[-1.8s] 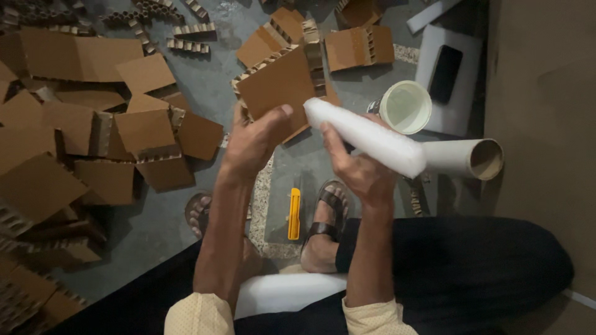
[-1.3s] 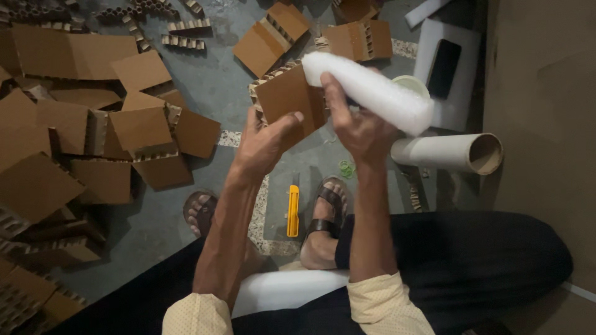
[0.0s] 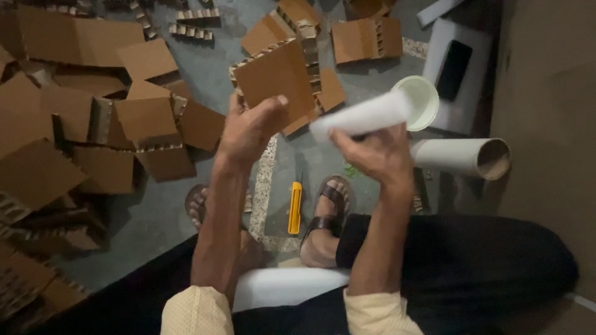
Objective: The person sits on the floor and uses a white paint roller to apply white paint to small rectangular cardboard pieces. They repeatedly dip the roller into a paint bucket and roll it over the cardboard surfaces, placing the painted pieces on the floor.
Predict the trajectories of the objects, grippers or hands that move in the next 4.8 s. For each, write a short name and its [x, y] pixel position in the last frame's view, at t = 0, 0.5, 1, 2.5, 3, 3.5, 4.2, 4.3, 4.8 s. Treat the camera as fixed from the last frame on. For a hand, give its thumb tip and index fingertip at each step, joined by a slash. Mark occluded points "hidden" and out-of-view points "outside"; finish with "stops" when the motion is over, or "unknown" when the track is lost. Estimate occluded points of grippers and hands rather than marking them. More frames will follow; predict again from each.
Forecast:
white foam block: [363, 115] [381, 129] [367, 135] [448, 92] [421, 93] [419, 96] [441, 104] [439, 98] [385, 111]
notched honeycomb cardboard piece: [281, 82] [237, 90] [222, 22] stops
notched honeycomb cardboard piece: [156, 140] [156, 140] [156, 140] [137, 60] [300, 102] [313, 109] stops
left hand: [280, 101]/[265, 81] [230, 93]/[218, 82] [199, 66]/[158, 67] [146, 111]/[133, 87] [271, 126]/[253, 92] [259, 110]/[271, 106] [262, 122]/[278, 108] [275, 124]/[282, 107] [293, 130]/[297, 109]
right hand: [330, 132]/[342, 117] [348, 137]/[363, 126] [337, 145]/[350, 135] [415, 89]/[438, 87] [410, 98]/[416, 93] [403, 106]/[411, 105] [440, 98]/[431, 100] [443, 94]/[436, 95] [351, 116]/[352, 106]

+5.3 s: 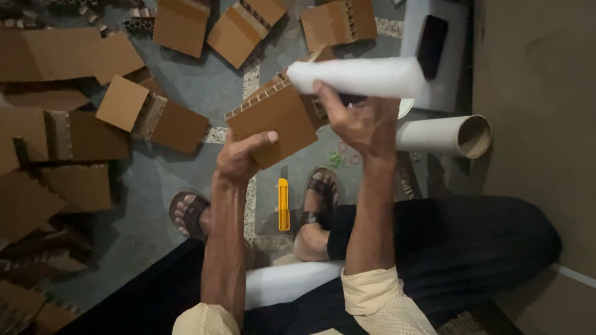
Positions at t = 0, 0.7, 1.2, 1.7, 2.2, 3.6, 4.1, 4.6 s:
white foam block: [356, 77] [347, 118] [401, 130] [347, 129] [340, 100] [347, 115] [345, 94] [415, 80]
notched honeycomb cardboard piece: [281, 114] [262, 91] [262, 86] [265, 98] [269, 114] [264, 102] [265, 112] [271, 109]
left hand: [270, 138]/[272, 112] [233, 129]/[235, 102] [226, 122]/[230, 93] [259, 117]/[260, 98] [275, 125]/[269, 101] [264, 123]/[255, 100] [268, 126]/[261, 100] [264, 130]/[262, 105]
right hand: [314, 85]/[325, 77] [321, 137]/[327, 123] [347, 137]/[369, 119] [316, 130]/[307, 124] [303, 100]/[293, 92] [312, 129]/[322, 117] [304, 103]/[302, 96] [348, 89]/[361, 76]

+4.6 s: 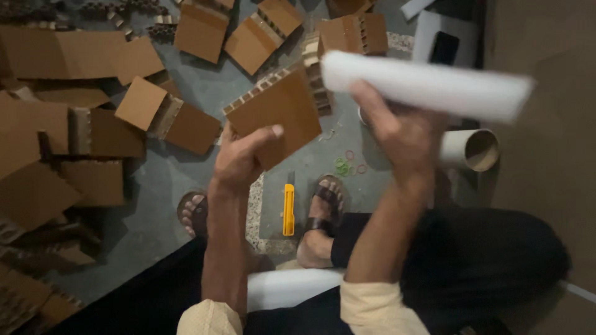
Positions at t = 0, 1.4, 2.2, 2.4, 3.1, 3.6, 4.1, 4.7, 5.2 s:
white foam block: [426, 86] [425, 128] [446, 91] [429, 92] [392, 92] [446, 82] [410, 100] [366, 112] [358, 88]
notched honeycomb cardboard piece: [281, 110] [317, 135] stops
notched honeycomb cardboard piece: [168, 115] [168, 115] [147, 91] [179, 73] [243, 75] [273, 90] [277, 100] [275, 102] [279, 117]
left hand: [273, 131]/[272, 106] [267, 135]/[239, 134] [158, 121]/[145, 118] [140, 112]/[141, 99] [194, 108]/[203, 91] [213, 118]/[232, 95] [226, 123]/[245, 105] [258, 132]/[261, 107] [270, 141]/[277, 108]
right hand: [360, 92]/[373, 80] [382, 126]/[406, 119] [414, 90]/[429, 91] [411, 97]/[417, 95] [382, 108]/[394, 101] [429, 86]/[432, 87] [407, 96]/[403, 97] [321, 124]/[345, 99] [314, 85]/[324, 76]

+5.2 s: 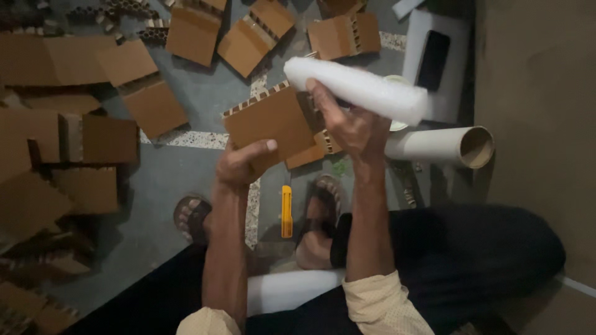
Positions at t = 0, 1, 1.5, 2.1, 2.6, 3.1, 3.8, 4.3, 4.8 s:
white foam block: [357, 89] [349, 128] [396, 137] [352, 139] [352, 116] [353, 105] [375, 96] [357, 127] [361, 126]
notched honeycomb cardboard piece: [277, 121] [256, 108] [260, 95] [268, 101] [276, 107] [278, 112] [272, 106] [252, 98] [219, 117]
left hand: [269, 144]/[275, 110] [245, 142]/[251, 110] [247, 124]/[244, 90] [271, 124]/[267, 101] [284, 130]/[276, 104] [289, 132]/[284, 105] [276, 129]/[272, 99] [247, 114]/[239, 91] [177, 131]/[143, 143]
right hand: [312, 88]/[323, 78] [318, 139]/[323, 130] [343, 134]/[364, 118] [314, 134]/[307, 130] [317, 106]/[317, 95] [314, 99]/[319, 91] [323, 101]/[333, 93] [323, 142]/[332, 126] [330, 137]/[339, 124]

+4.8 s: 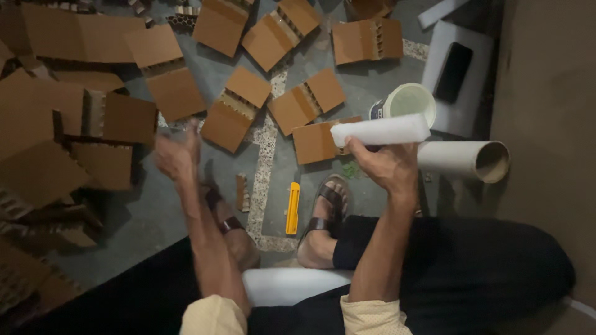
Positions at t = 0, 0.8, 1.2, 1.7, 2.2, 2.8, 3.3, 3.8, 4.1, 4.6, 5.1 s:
white foam block: [380, 131] [438, 101] [407, 102] [419, 99] [464, 91] [449, 97] [398, 112] [397, 83] [393, 97] [377, 126] [428, 130]
notched honeycomb cardboard piece: [165, 72] [147, 47] [205, 56] [226, 53] [267, 65] [311, 90] [306, 93] [304, 112] [300, 108] [285, 98] [293, 82]
left hand: [195, 123]/[162, 132] [121, 68]/[101, 57] [140, 80]/[154, 59] [164, 76]/[180, 61] [215, 96]/[229, 74] [274, 118]/[278, 93] [284, 126]/[289, 98] [290, 137]/[297, 122] [287, 139]/[291, 114] [263, 129]/[270, 101] [249, 119]/[255, 82]
right hand: [348, 140]/[357, 128] [423, 104]/[433, 98] [397, 110]/[408, 107] [407, 112]/[425, 105] [453, 90]/[450, 95] [452, 91]/[446, 90] [360, 122]/[357, 108] [355, 81]/[359, 76] [353, 98]/[350, 95] [350, 128]/[346, 124] [383, 137]/[404, 123]

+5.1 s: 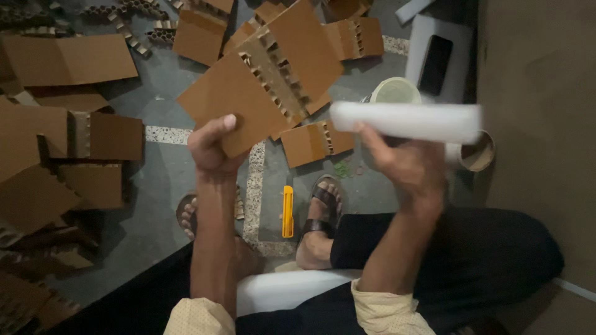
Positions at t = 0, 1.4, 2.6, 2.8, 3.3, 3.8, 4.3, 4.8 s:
white foam block: [405, 121] [372, 99] [340, 112] [342, 142] [351, 122] [349, 135] [363, 134] [353, 135]
notched honeycomb cardboard piece: [265, 82] [284, 103] [268, 89] [267, 90] [268, 90] [165, 62] [106, 113] [106, 113]
left hand: [227, 122]/[232, 85] [283, 129]/[278, 97] [268, 114]/[250, 86] [264, 115]/[250, 87] [262, 117]/[248, 86] [152, 86]/[136, 87] [313, 270]/[329, 254] [363, 292]/[381, 272]
right hand: [363, 131]/[382, 116] [325, 99]/[322, 80] [309, 111]/[309, 104] [314, 144]/[316, 137] [320, 127]/[317, 121] [318, 144]/[326, 128] [337, 138]/[348, 129] [334, 137]/[344, 124]

